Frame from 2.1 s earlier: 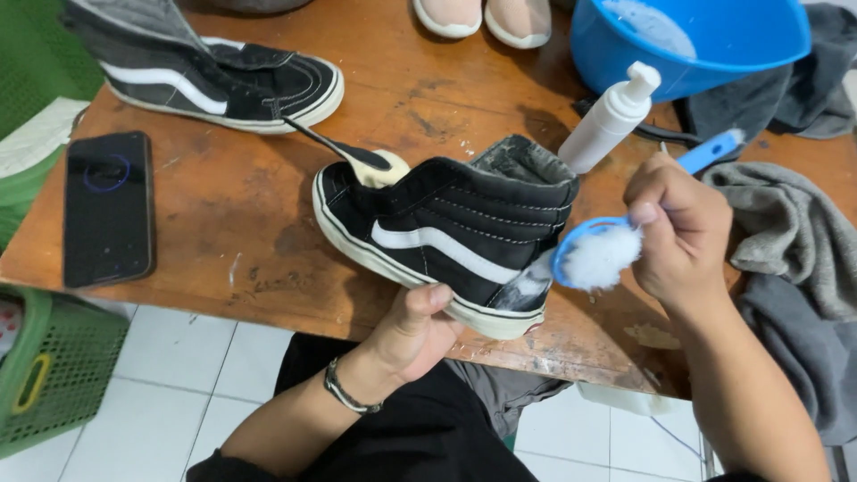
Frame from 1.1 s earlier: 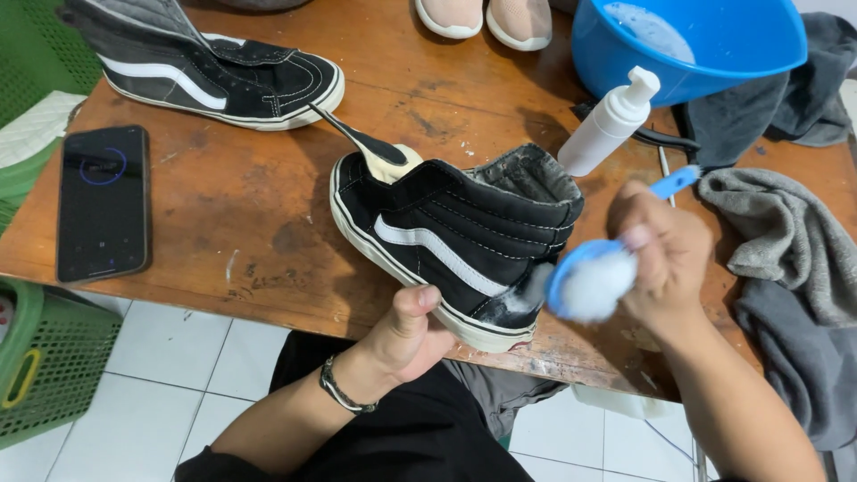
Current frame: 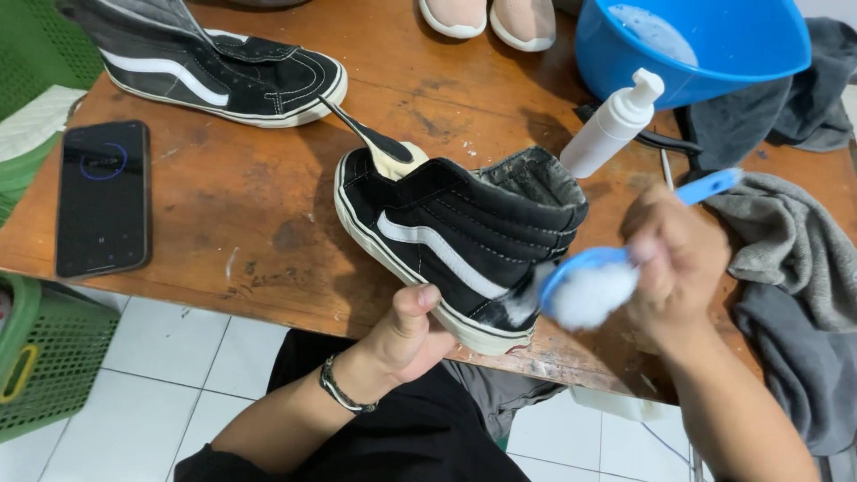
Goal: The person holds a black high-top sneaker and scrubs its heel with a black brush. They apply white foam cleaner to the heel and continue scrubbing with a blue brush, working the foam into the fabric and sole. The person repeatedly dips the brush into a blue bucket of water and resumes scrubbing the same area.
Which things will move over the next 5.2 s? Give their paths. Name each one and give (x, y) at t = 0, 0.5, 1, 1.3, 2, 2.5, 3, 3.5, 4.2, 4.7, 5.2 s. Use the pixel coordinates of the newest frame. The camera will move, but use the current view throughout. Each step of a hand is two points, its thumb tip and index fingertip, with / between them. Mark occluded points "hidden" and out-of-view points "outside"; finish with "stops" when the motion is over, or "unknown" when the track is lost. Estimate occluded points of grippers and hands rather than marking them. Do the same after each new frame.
black high-top sneaker: (459, 244) (463, 244) (464, 243) (465, 241) (460, 239) (450, 229) (457, 230) (469, 226) (471, 235) (464, 238) (468, 232)
blue scrub brush with white bristles: (633, 250) (645, 246) (635, 284) (663, 262) (619, 245) (629, 255) (615, 233) (608, 242) (606, 257) (621, 246) (601, 258)
left hand: (435, 286)/(497, 259) (438, 287)/(496, 262) (440, 283)/(498, 288) (442, 284)/(495, 263) (444, 288)/(495, 272) (439, 276)/(475, 235) (416, 265)/(485, 236) (419, 263)/(494, 232) (409, 265)/(491, 240) (399, 255)/(474, 235) (399, 248)/(479, 233)
right hand: (654, 233)/(641, 261) (655, 238)/(643, 267) (619, 289)/(623, 290) (661, 260)/(651, 278) (626, 259)/(619, 268) (633, 264)/(621, 265) (625, 231)/(608, 248) (615, 238)/(605, 260) (612, 256)/(607, 272) (616, 256)/(611, 264) (611, 248)/(598, 267)

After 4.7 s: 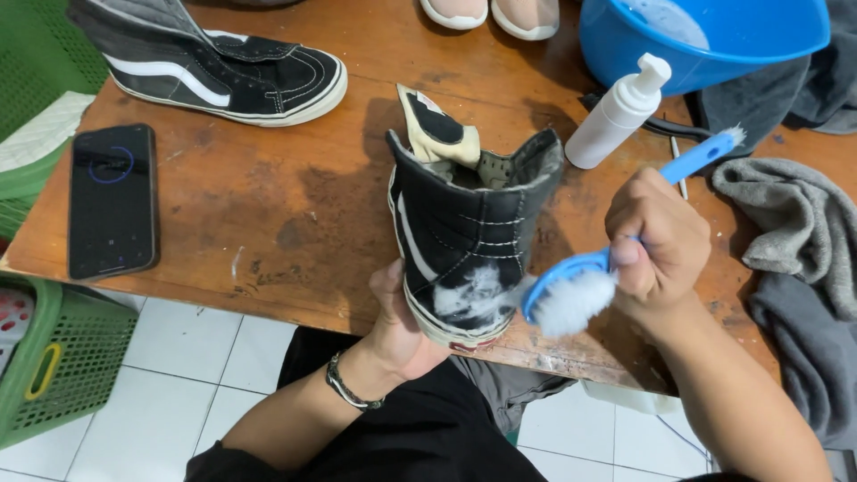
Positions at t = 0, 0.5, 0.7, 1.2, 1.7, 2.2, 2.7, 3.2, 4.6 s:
black high-top sneaker: (465, 234) (469, 228) (473, 227) (485, 228) (489, 229) (475, 223) (475, 222) (480, 214) (420, 220)
blue scrub brush with white bristles: (627, 241) (606, 254) (633, 239) (643, 238) (642, 263) (670, 238) (672, 229) (659, 239) (652, 209)
left hand: (399, 253)/(476, 231) (399, 245)/(480, 229) (403, 248)/(487, 226) (415, 252)/(497, 224) (419, 254)/(501, 238) (437, 263)/(498, 242) (453, 262)/(501, 242) (451, 260)/(497, 262) (478, 281)/(475, 235)
right hand: (620, 252)/(616, 260) (615, 244)/(603, 263) (631, 242)/(622, 252) (656, 237)/(637, 257) (654, 265)/(635, 269) (674, 239)/(656, 251) (667, 232)/(651, 245) (650, 250)/(645, 259) (646, 195)/(645, 227)

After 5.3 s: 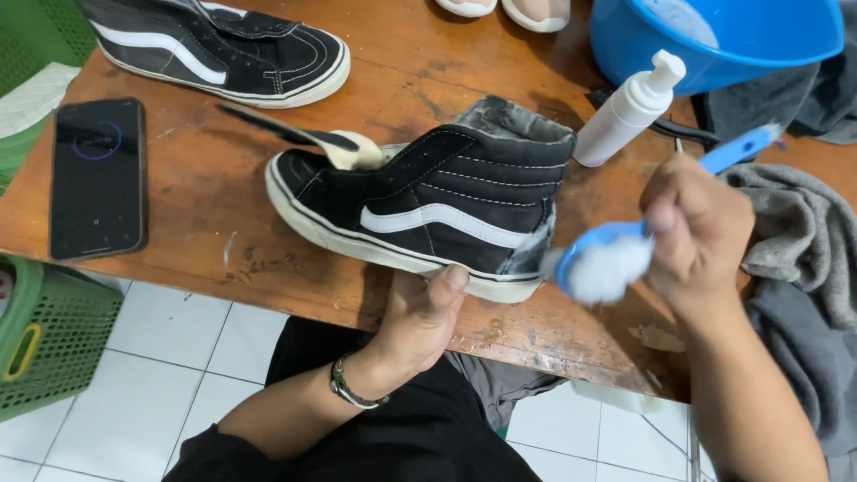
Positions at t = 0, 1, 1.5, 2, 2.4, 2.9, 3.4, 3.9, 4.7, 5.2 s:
black high-top sneaker: (431, 208) (443, 210) (460, 215) stops
blue scrub brush with white bristles: (659, 221) (658, 237) (642, 223) (666, 248) (666, 210) (655, 236) (685, 219) (670, 213) (714, 238) (697, 225)
left hand: (463, 271)/(454, 228) (445, 268)/(471, 210) (437, 266)/(484, 220) (445, 270)/(500, 233) (451, 269)/(496, 231) (457, 271)/(498, 238) (454, 273)/(496, 242) (447, 270)/(493, 238) stops
right hand: (650, 203)/(650, 235) (669, 213)/(650, 238) (663, 209)/(640, 233) (691, 233)/(661, 248) (688, 200)/(661, 224) (685, 212)/(657, 237) (703, 208)/(674, 231) (695, 200)/(667, 228) (723, 236)/(706, 240) (703, 234)/(693, 235)

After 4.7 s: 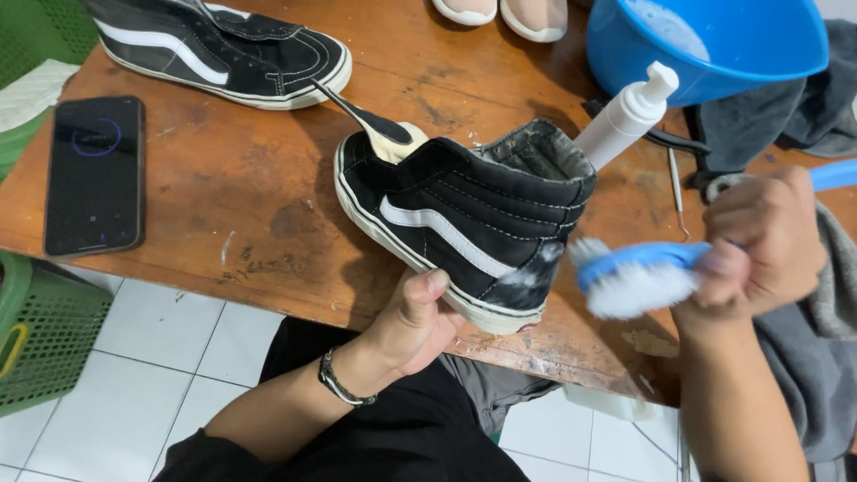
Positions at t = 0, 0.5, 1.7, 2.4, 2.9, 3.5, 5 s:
blue scrub brush with white bristles: (712, 245) (696, 232) (692, 233) (624, 249) (656, 232) (640, 236) (639, 265)
left hand: (448, 270)/(494, 237) (452, 271)/(494, 237) (449, 272)/(496, 247) (441, 269)/(497, 248) (446, 269)/(500, 249) (445, 268)/(497, 246) (452, 263)/(459, 282)
right hand: (721, 242)/(704, 247) (702, 240)/(692, 242) (704, 226)/(683, 252) (647, 224)/(636, 265) (672, 209)/(657, 253) (648, 210)/(642, 260) (636, 256)/(632, 272)

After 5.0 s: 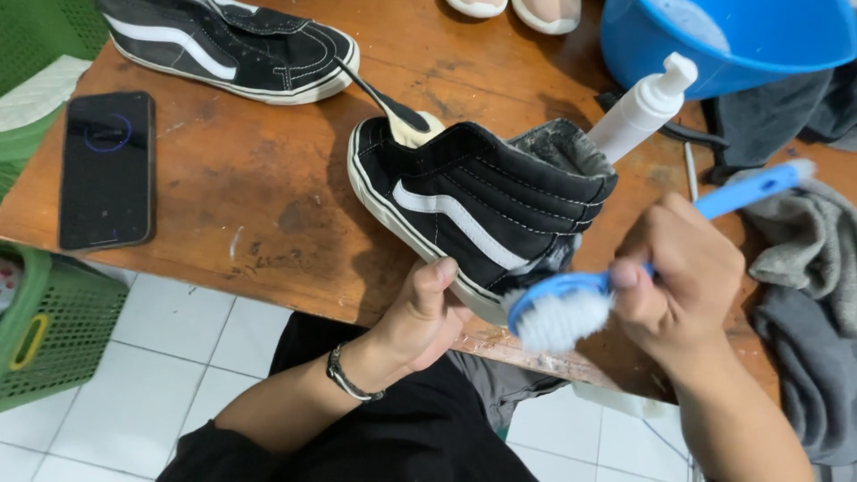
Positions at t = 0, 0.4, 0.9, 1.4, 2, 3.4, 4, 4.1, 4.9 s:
black high-top sneaker: (477, 214) (480, 213) (483, 213) (483, 215) (483, 225) (501, 230) (495, 222) stops
blue scrub brush with white bristles: (643, 265) (638, 250) (679, 243) (622, 254) (711, 257) (637, 264) (656, 243) (645, 255) (634, 244)
left hand: (452, 263)/(460, 282) (454, 261)/(498, 265) (462, 262)/(496, 259) (467, 268)/(501, 250) (435, 270)/(504, 241) (420, 251)/(511, 242) (420, 248)/(504, 232) stops
right hand: (638, 256)/(635, 272) (642, 244)/(636, 268) (663, 236)/(657, 265) (623, 234)/(641, 280) (725, 253)/(686, 259) (653, 270)/(639, 274) (650, 245)/(648, 263) (624, 267)/(632, 275) (634, 242)/(628, 260)

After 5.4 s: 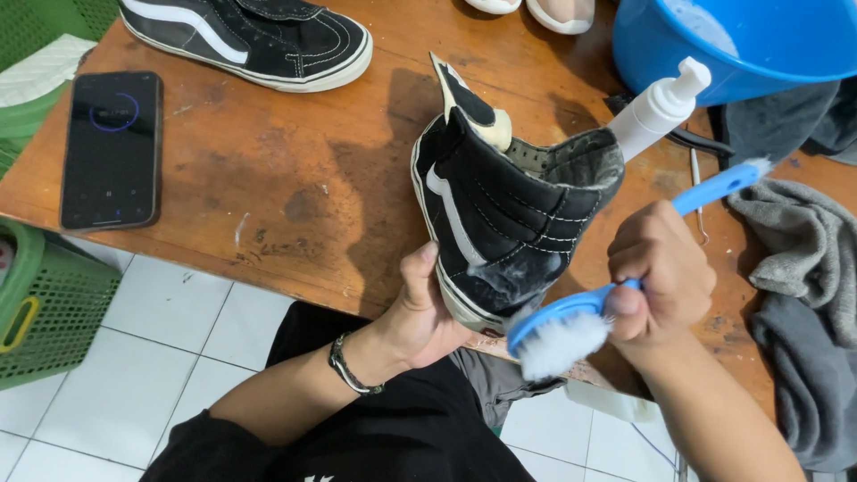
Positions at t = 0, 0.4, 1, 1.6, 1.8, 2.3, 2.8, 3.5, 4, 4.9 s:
blue scrub brush with white bristles: (632, 270) (636, 269) (667, 259) (705, 257) (640, 275) (659, 266) (693, 261) (679, 265) (652, 272) (681, 244)
left hand: (430, 243)/(513, 232) (431, 242)/(520, 234) (438, 243)/(526, 236) (441, 240)/(528, 237) (441, 240)/(523, 234) (448, 241)/(528, 238) (447, 239)/(528, 236) (447, 236)/(528, 227) (442, 232)/(521, 221) (434, 237)/(523, 239)
right hand: (641, 284)/(620, 279) (647, 282)/(621, 273) (671, 279)/(644, 268) (702, 277)/(703, 278) (649, 296)/(628, 286) (660, 285)/(640, 286) (699, 274)/(671, 270) (670, 293)/(648, 276) (652, 288)/(637, 286) (688, 246)/(659, 269)

